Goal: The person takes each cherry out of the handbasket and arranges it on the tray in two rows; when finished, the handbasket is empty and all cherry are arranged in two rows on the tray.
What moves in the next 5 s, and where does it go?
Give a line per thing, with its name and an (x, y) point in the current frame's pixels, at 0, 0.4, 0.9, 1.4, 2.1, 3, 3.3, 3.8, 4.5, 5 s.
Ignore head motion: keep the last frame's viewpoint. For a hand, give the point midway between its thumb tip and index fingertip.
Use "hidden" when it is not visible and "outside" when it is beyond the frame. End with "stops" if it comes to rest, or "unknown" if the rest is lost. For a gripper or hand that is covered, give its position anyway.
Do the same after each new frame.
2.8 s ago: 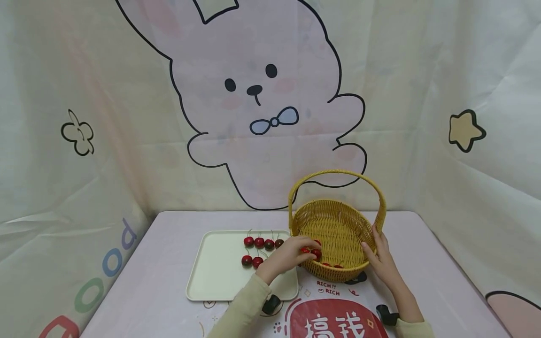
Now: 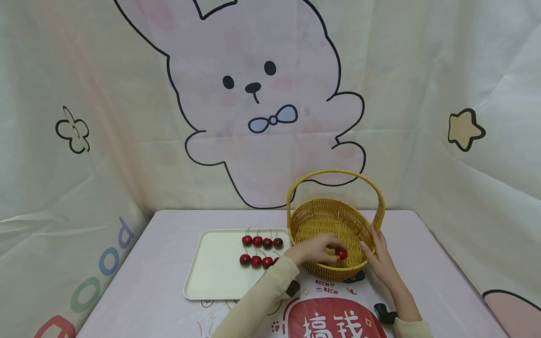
red cherry: (342, 253) (341, 250) (335, 249) (325, 251) (298, 247) (269, 239) (258, 236) (246, 234) (236, 239) (235, 240)
left hand: (348, 256) (346, 251) (340, 252) (331, 255) (305, 250) (274, 242) (264, 239) (252, 237) (242, 239) (241, 239)

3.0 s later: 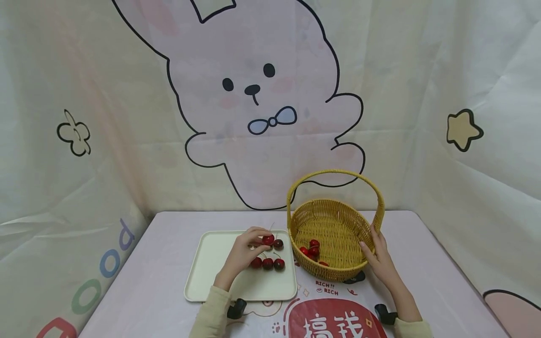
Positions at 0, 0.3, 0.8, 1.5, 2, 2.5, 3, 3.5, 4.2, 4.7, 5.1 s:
red cherry: (269, 239) (258, 237) (246, 236) (236, 241) stops
left hand: (274, 243) (264, 240) (252, 238) (242, 240) (241, 241) (241, 241) (242, 241) (242, 239) (263, 237) (291, 241) (309, 245)

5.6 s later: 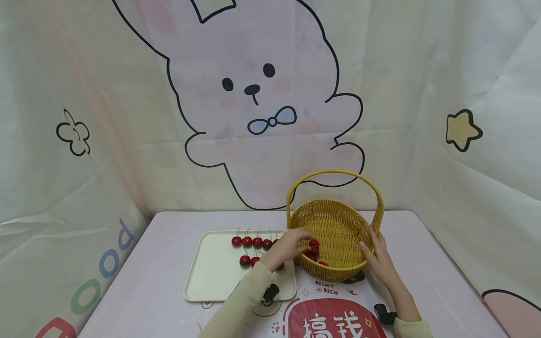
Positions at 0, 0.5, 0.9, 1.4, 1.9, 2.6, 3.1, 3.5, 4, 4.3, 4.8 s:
red cherry: (314, 244) (314, 244) (315, 244) (313, 243) (315, 240) (316, 234) (317, 239) (314, 241) (308, 245) (301, 249) (278, 250)
left hand: (319, 245) (320, 243) (321, 245) (321, 247) (323, 243) (324, 237) (325, 242) (322, 244) (314, 248) (307, 252) (284, 253)

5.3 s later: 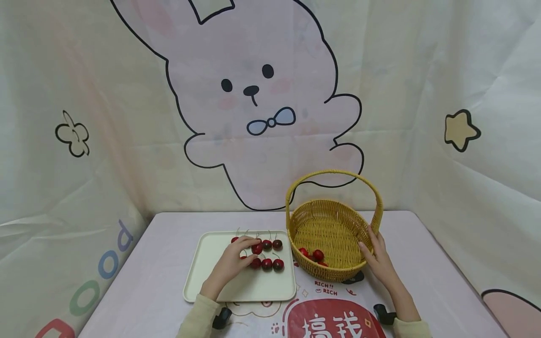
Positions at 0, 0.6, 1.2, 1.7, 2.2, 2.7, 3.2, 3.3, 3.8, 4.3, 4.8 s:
red cherry: (257, 248) (240, 249) (231, 257) (232, 260) stops
left hand: (262, 250) (245, 251) (236, 258) (236, 262) (238, 262) (238, 261) (246, 254) (249, 253) (274, 258) (302, 257) (320, 255)

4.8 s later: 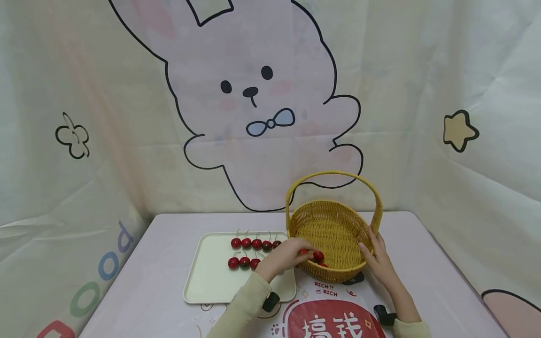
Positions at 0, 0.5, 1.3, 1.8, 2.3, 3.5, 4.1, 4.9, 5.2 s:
red cherry: (318, 256) (318, 256) (321, 258) (322, 257) (325, 252) (323, 244) (320, 250) (299, 253) (283, 250)
left hand: (320, 256) (323, 257) (327, 260) (328, 259) (332, 255) (331, 247) (327, 254) (306, 256) (290, 252)

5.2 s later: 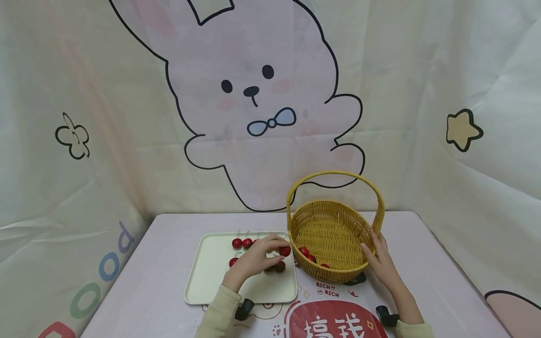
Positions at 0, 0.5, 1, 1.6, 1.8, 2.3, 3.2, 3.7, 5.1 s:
red cherry: (285, 251) (267, 247) (248, 243) (229, 242) stops
left hand: (291, 253) (274, 249) (254, 244) (233, 243) (230, 243) (227, 246) (230, 242) stops

